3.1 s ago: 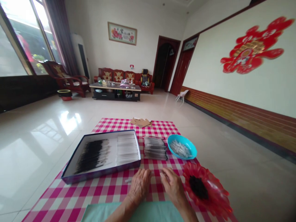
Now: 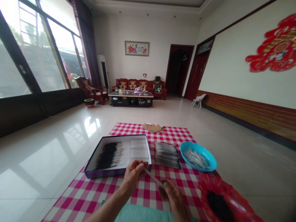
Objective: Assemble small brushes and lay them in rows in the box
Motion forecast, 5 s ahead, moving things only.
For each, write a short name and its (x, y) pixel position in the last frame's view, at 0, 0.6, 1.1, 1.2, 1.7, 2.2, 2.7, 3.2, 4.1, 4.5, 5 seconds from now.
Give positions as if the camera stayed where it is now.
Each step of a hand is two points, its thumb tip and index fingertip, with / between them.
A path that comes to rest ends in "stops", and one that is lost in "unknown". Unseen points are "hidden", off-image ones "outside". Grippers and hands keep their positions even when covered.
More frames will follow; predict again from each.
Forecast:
translucent white pen barrel: (153, 177) (155, 184) (160, 185) (161, 186) (164, 189) (164, 188) (164, 184) (166, 195) (164, 197) (162, 187) (165, 195)
left hand: (145, 164)/(143, 164) (157, 187)/(158, 189) (161, 186)/(162, 192) (163, 185)/(163, 195) (166, 189)/(167, 199) (168, 186)/(169, 192) (166, 185)/(165, 191) (166, 193)/(168, 203) (166, 194)/(165, 207) (164, 186)/(167, 182) (167, 192)/(170, 201)
right hand: (165, 183)/(160, 182) (167, 181)/(165, 186) (169, 180)/(167, 185) (170, 180)/(168, 186) (171, 181)/(166, 180) (172, 181)/(169, 180) (174, 179)/(167, 175) (173, 181)/(168, 183) unknown

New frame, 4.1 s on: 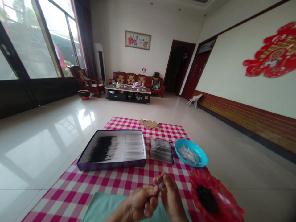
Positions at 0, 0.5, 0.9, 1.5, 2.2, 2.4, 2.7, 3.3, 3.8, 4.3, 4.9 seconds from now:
translucent white pen barrel: (157, 190) (155, 180) (159, 189) (155, 180) (147, 188) (148, 186) (147, 188) (145, 178) (133, 149) (134, 146) hidden
small clear plastic cap: hidden hidden (164, 180) (162, 173) (178, 166) (190, 151) hidden hidden hidden hidden hidden
left hand: (160, 188)/(157, 199) (158, 180)/(161, 176) (161, 185)/(163, 194) (157, 181)/(158, 185) (150, 184)/(148, 195) (149, 185)/(147, 195) (149, 185)/(147, 194) (147, 178)/(150, 182) (136, 151)/(138, 150) (136, 151)/(137, 150) (150, 175)/(152, 178)

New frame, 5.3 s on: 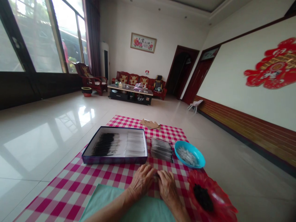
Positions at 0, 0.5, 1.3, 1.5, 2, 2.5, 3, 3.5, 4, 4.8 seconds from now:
translucent white pen barrel: (156, 175) (159, 173) (149, 168) stops
left hand: (153, 177)/(156, 173) (149, 174)/(151, 176) (158, 171)/(157, 173) stops
right hand: (160, 177)/(156, 173) (172, 173)/(170, 170) (164, 169)/(161, 170) (164, 169)/(161, 170) (163, 170)/(161, 168) (161, 172)/(159, 168) (162, 170)/(160, 170) (162, 170)/(160, 171) (162, 171)/(161, 167) (162, 171)/(160, 170)

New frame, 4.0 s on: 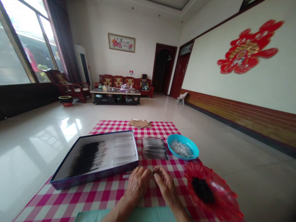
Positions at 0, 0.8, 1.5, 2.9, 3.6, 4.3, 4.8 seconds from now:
translucent white pen barrel: (140, 175) (140, 175) (139, 178) (140, 178) (136, 180) stops
right hand: (156, 173)/(155, 169) (157, 173)/(154, 172) (158, 173)/(157, 170) (156, 174)/(154, 173) (173, 166)/(172, 166) (173, 167)/(172, 167) (162, 172)/(160, 172)

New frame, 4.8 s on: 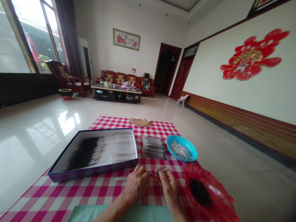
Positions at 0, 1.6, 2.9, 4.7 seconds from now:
translucent white pen barrel: (134, 177) (133, 178) (79, 142) hidden
thin black-tipped insert: (155, 175) (155, 174) (97, 139) hidden
left hand: (149, 175)/(150, 179) (150, 178)/(151, 180) (99, 144)/(98, 140) (116, 136)/(121, 134)

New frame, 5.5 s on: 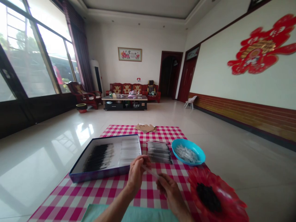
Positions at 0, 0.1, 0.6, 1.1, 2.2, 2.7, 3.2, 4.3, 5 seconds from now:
translucent white pen barrel: (152, 173) (152, 173) (154, 176) (154, 177) (155, 178) (157, 180) (156, 181) (158, 177) (155, 179)
small clear plastic cap: hidden hidden hidden hidden hidden hidden (162, 175) (164, 171) (197, 157)
left hand: (143, 158)/(147, 158) (145, 164)/(148, 164) (155, 177)/(157, 178) (155, 180)/(157, 184) (156, 178)/(159, 180) (160, 180)/(159, 187) (159, 179)/(156, 188) (161, 179)/(160, 182) (156, 177)/(157, 183)
right hand: (160, 177)/(158, 176) (164, 175)/(162, 173) (163, 174)/(161, 172) (163, 172)/(160, 173) (162, 173)/(160, 174) (164, 172)/(161, 170) (164, 173)/(160, 174) (165, 171)/(162, 169) (196, 156)/(196, 154)

